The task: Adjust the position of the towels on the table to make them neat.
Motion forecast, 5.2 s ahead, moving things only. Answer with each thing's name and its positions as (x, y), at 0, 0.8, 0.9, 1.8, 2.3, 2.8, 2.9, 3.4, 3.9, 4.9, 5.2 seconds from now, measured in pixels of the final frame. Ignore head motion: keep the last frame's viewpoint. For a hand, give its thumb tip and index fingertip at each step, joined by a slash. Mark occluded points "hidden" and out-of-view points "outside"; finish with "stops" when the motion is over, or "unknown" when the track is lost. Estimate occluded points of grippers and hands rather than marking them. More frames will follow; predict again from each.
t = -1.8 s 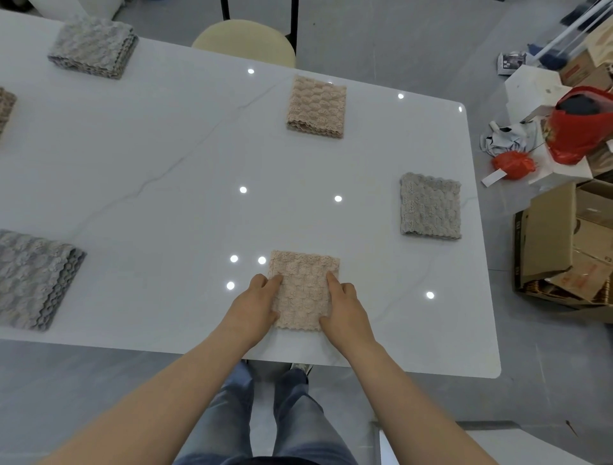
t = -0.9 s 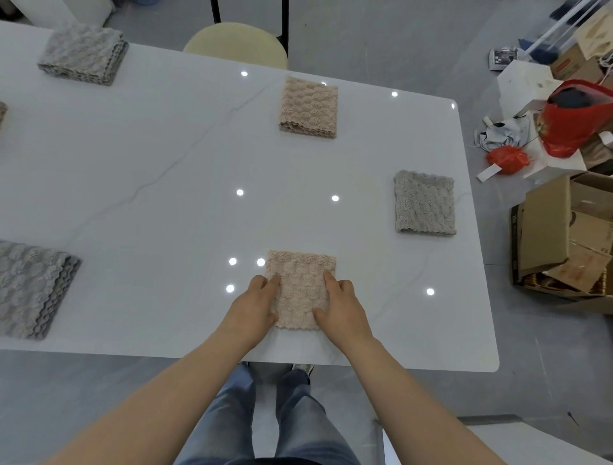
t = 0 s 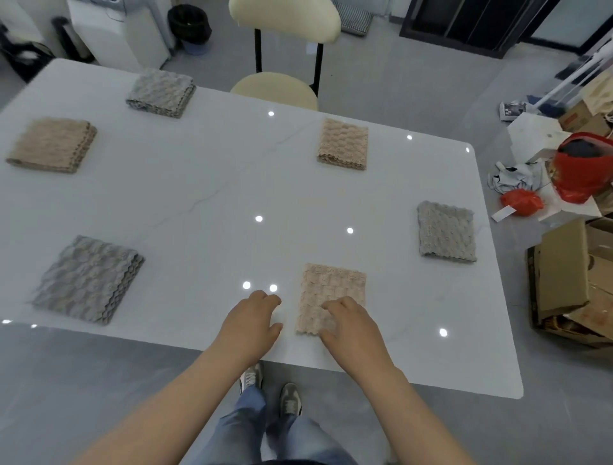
folded gray towel: (89, 279) (89, 279) (89, 279) (89, 279) (89, 279) (89, 279) (89, 279) (92, 278) (98, 275) (103, 260) (103, 260)
left hand: (281, 315)/(281, 294) (123, 364)/(121, 339) (79, 369)/(80, 341) outside (11, 254)/(24, 245) (24, 252)/(48, 240) (26, 257)/(50, 242) (41, 272)/(63, 248) (50, 278)/(70, 250) (57, 263)/(73, 238) (60, 263)/(76, 236)
right hand: (321, 321)/(320, 297) (162, 346)/(163, 317) (126, 356)/(131, 325) (50, 292)/(59, 276) (60, 259)/(70, 249) (69, 265)/(86, 255) (75, 270)/(94, 257) (83, 285)/(119, 259) (92, 278)/(121, 248) (98, 265)/(127, 235) (99, 264)/(128, 235)

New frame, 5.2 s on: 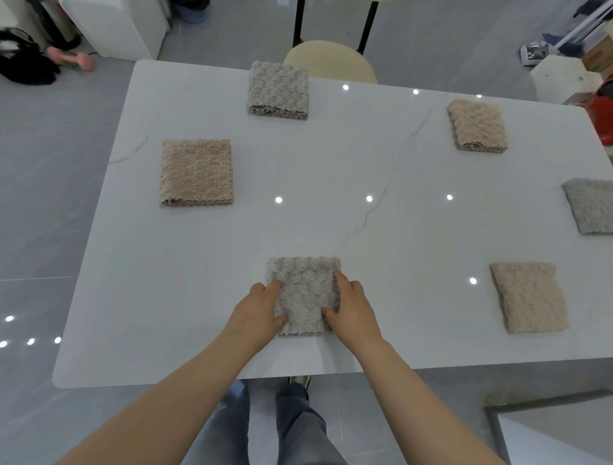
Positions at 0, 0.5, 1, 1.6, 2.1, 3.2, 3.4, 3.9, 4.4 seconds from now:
left hand: (287, 310)/(282, 277) (279, 317)/(279, 280) (227, 360)/(213, 331) outside outside outside outside outside/(20, 123) (44, 110)/(78, 104)
right hand: (324, 304)/(335, 267) (331, 304)/(334, 271) (264, 331)/(251, 303) outside/(77, 435) outside outside outside (45, 175)/(67, 164) (63, 155)/(98, 147)

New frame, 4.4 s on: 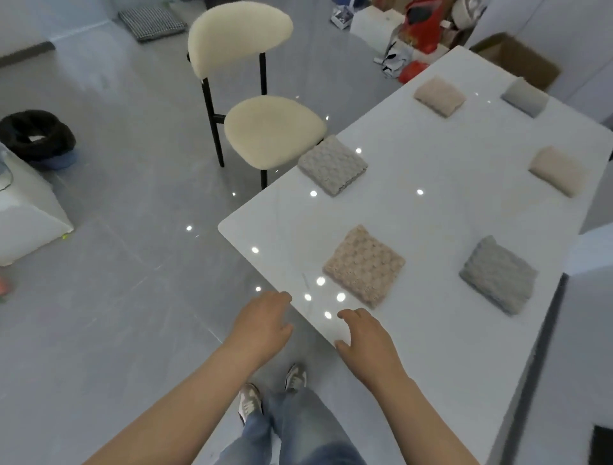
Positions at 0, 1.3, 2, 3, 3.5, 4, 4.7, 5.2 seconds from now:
folded beige towel: (364, 266) (364, 267) (362, 272) (364, 290) (362, 293) (361, 297) stops
left hand: (292, 316)/(293, 290) (345, 249)/(354, 231) (341, 252)/(354, 247) (345, 270)/(356, 266) (342, 274)/(355, 269) (343, 276)/(356, 270) (341, 281)/(364, 266) (344, 282)/(362, 265)
right hand: (337, 333)/(336, 306) (387, 279)/(395, 274) (377, 283)/(393, 260) (382, 301)/(400, 278) (379, 305)/(398, 281) (378, 308)/(397, 285) (377, 312)/(395, 288) (380, 313)/(396, 289)

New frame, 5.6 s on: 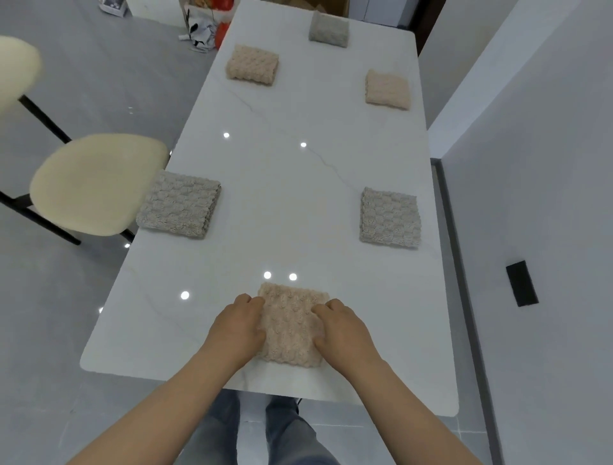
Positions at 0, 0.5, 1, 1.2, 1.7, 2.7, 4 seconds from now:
left hand: (262, 324)/(263, 303) (147, 381)/(139, 352) outside outside outside outside (92, 141)/(114, 136)
right hand: (320, 328)/(312, 306) (209, 354)/(195, 328) (32, 464)/(18, 435) outside outside outside (97, 180)/(123, 177)

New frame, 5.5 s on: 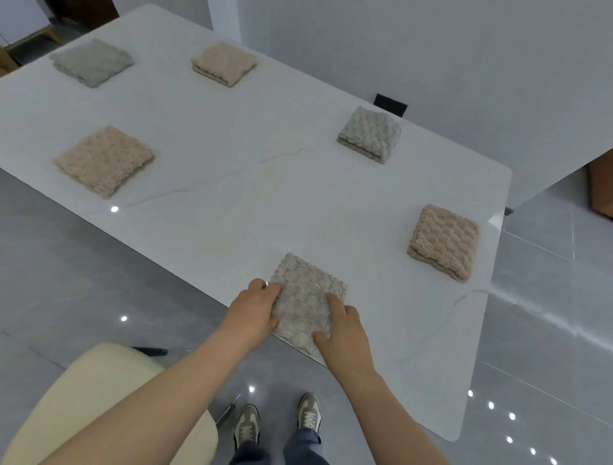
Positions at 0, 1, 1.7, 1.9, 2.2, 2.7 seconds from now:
folded gray towel: (306, 304) (308, 265) (307, 255) (308, 251) stops
left hand: (276, 313)/(281, 283) (270, 268)/(280, 251) (268, 257)/(280, 239) (270, 254)/(281, 236) (276, 261)/(280, 239) (271, 259)/(271, 247)
right hand: (317, 329)/(327, 290) (315, 285)/(328, 252) (313, 274)/(326, 243) stops

